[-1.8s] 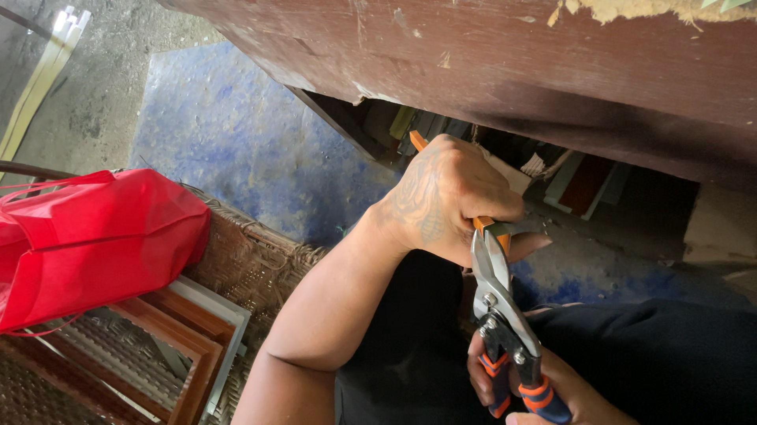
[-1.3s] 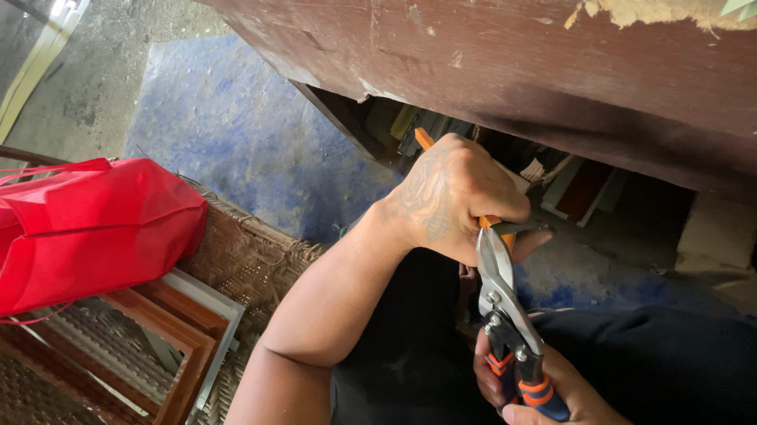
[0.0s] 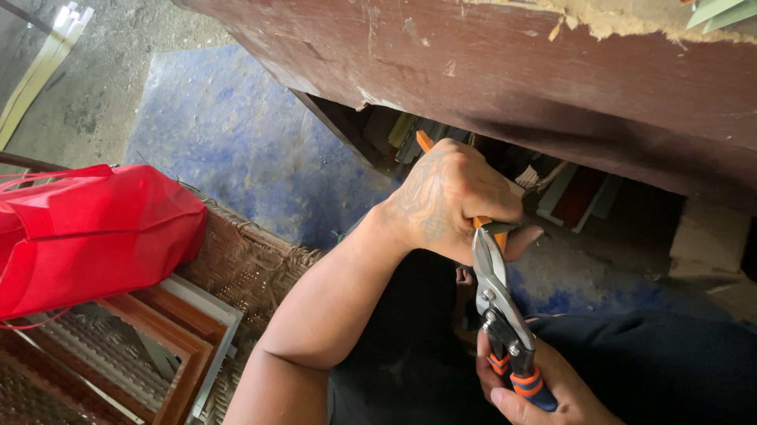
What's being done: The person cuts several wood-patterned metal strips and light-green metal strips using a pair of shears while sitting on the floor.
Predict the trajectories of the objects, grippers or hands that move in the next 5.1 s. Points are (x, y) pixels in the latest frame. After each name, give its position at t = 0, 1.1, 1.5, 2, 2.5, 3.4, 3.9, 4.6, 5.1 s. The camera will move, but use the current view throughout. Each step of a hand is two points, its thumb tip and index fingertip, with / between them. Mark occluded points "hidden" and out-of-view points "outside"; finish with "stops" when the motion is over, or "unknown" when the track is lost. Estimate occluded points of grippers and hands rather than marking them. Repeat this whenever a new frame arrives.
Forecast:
shears with orange and blue handles: (502, 319) (500, 316) (494, 315) (494, 312) (494, 310) (532, 268) (514, 260) (532, 252) (520, 240)
short wood-patterned metal strip: (465, 197) (470, 198) (471, 194) (470, 194) (468, 193) (439, 178) (349, 194) (259, 408) (264, 418)
left hand: (529, 236)/(479, 226) (529, 228)/(492, 225) (534, 224)/(504, 218) (532, 224)/(493, 223) (533, 221)/(494, 222) (523, 175)/(493, 179) (494, 143)/(448, 125) (268, 357)/(263, 356) (263, 329)/(241, 322)
right hand: (498, 404)/(480, 348) (495, 398)/(474, 337) (486, 400)/(466, 336) (487, 397)/(470, 338) (489, 395)/(472, 335) (511, 330)/(498, 280) (503, 280)/(504, 274) (521, 264)/(525, 261) (507, 262)/(513, 264)

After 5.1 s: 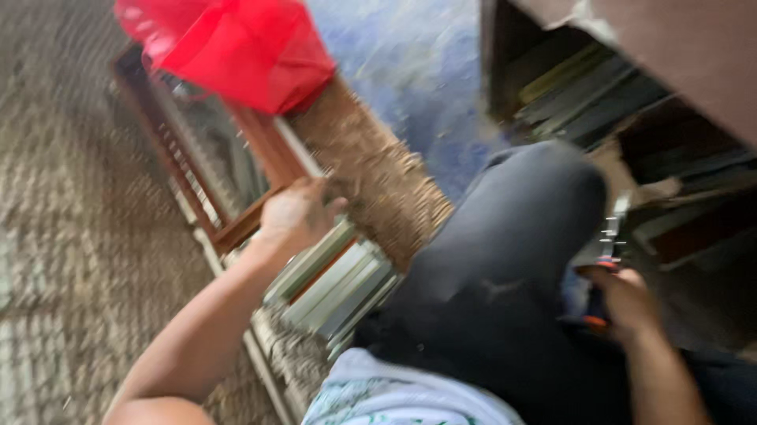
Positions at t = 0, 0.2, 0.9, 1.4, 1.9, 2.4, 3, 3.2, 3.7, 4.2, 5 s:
shears with orange and blue handles: (608, 257) (589, 259) (576, 246) (573, 251) (573, 252) (572, 252) (574, 256) (572, 256) (574, 257) (637, 296) (633, 406)
long wood-patterned metal strip with green underside: hidden hidden outside outside outside outside outside outside hidden hidden (669, 279)
left hand: (343, 207)/(324, 192) (392, 140)/(383, 122) outside outside unknown
right hand: (583, 271)/(584, 276) (566, 272)/(567, 272) (547, 260)/(576, 270) (545, 269)/(576, 278) (543, 265)/(577, 278) (542, 272)/(583, 278) (545, 279)/(578, 283) (545, 282)/(575, 287) (568, 285)/(576, 282) (611, 344)/(623, 302) outside/(595, 388)

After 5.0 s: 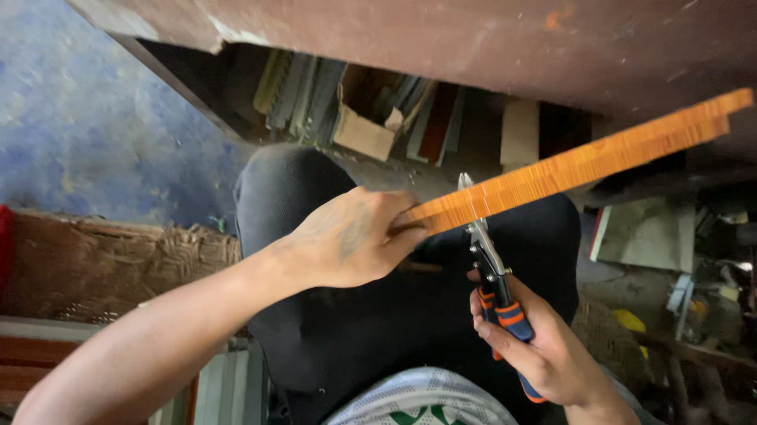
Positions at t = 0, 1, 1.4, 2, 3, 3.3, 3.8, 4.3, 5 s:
shears with orange and blue handles: (493, 277) (488, 286) (486, 284) (486, 284) (481, 277) (480, 277) (473, 277) stops
long wood-patterned metal strip with green underside: (455, 210) (437, 199) (437, 196) (437, 195) (436, 197) (432, 195) stops
left hand: (419, 233)/(403, 228) (424, 205)/(443, 187) (423, 203)/(445, 179) (426, 202)/(447, 180) (424, 205)/(449, 181) (423, 199)/(436, 183) (428, 200)/(425, 196) (427, 202)/(427, 195) (434, 204)/(426, 201)
right hand: (479, 329)/(469, 284) (490, 353)/(467, 297) (487, 352)/(466, 288) (483, 346)/(467, 281) (462, 313)/(460, 294) (470, 328)/(464, 277) (468, 342)/(454, 279) (471, 341)/(455, 284) (463, 331)/(452, 277)

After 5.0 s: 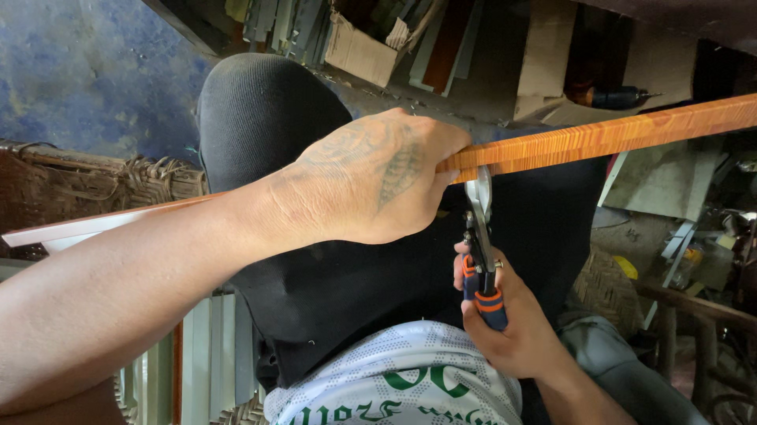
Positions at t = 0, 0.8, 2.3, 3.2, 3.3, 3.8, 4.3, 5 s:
shears with orange and blue handles: (481, 254) (480, 247) (484, 261) (479, 255) (479, 255) (475, 249) (468, 228) (471, 251)
long wood-patterned metal strip with green underside: (450, 165) (460, 127) (505, 166) (498, 173) (499, 174) (496, 179) (487, 147) outside
left hand: (451, 173)/(440, 167) (442, 142)/(442, 102) (458, 181)/(508, 123) (453, 190)/(498, 135) (454, 191)/(497, 136) (452, 193)/(497, 131) (445, 177)/(470, 96) (447, 17)/outside
right hand: (465, 310)/(458, 251) (464, 310)/(462, 249) (482, 324)/(461, 273) (474, 318)/(455, 253) (472, 316)/(454, 253) (456, 291)/(453, 270) (450, 286)/(451, 243) (472, 356)/(424, 268)

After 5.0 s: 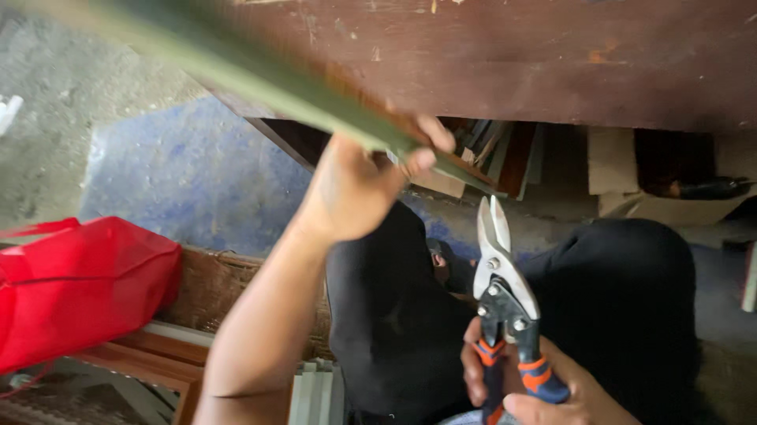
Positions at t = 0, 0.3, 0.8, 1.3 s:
shears with orange and blue handles: (506, 313) (463, 336) (456, 355) (454, 356)
long wood-patterned metal strip with green underside: (361, 118) (424, 207) (434, 231) (431, 242)
left hand: (432, 158)/(434, 134) (461, 217)/(468, 208) (459, 247)/(459, 245) (457, 257)/(460, 262)
right hand: (509, 406)/(472, 332) (466, 359)/(430, 369) (452, 373)/(421, 400) (461, 373)/(423, 396)

